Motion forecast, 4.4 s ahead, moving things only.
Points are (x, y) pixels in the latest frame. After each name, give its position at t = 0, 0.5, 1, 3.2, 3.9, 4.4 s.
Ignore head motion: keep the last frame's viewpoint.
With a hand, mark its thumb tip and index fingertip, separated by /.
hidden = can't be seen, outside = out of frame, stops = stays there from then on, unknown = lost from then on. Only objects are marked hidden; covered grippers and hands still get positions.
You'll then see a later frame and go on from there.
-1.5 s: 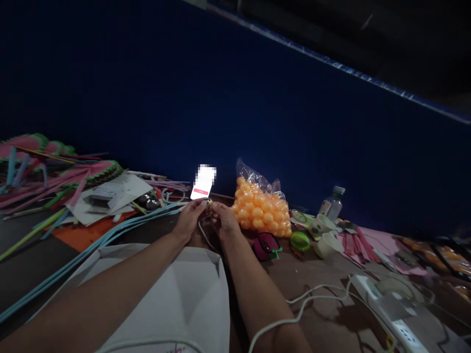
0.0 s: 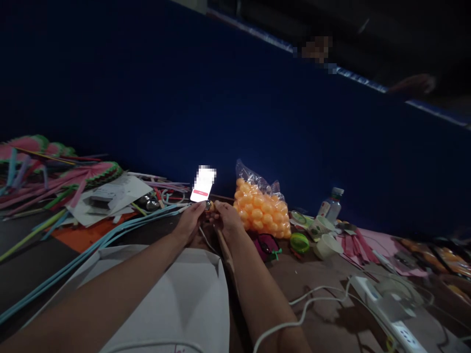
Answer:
wooden stick: (226, 255) (229, 262) (231, 246) (223, 235) stops
left hand: (207, 203)/(211, 204) (202, 203)/(205, 203) (200, 203)/(201, 204) stops
right hand: (214, 200)/(213, 206) (220, 251)/(227, 246) (222, 235)/(225, 227) (223, 239)/(221, 226) (222, 237)/(222, 223) (223, 236)/(223, 221)

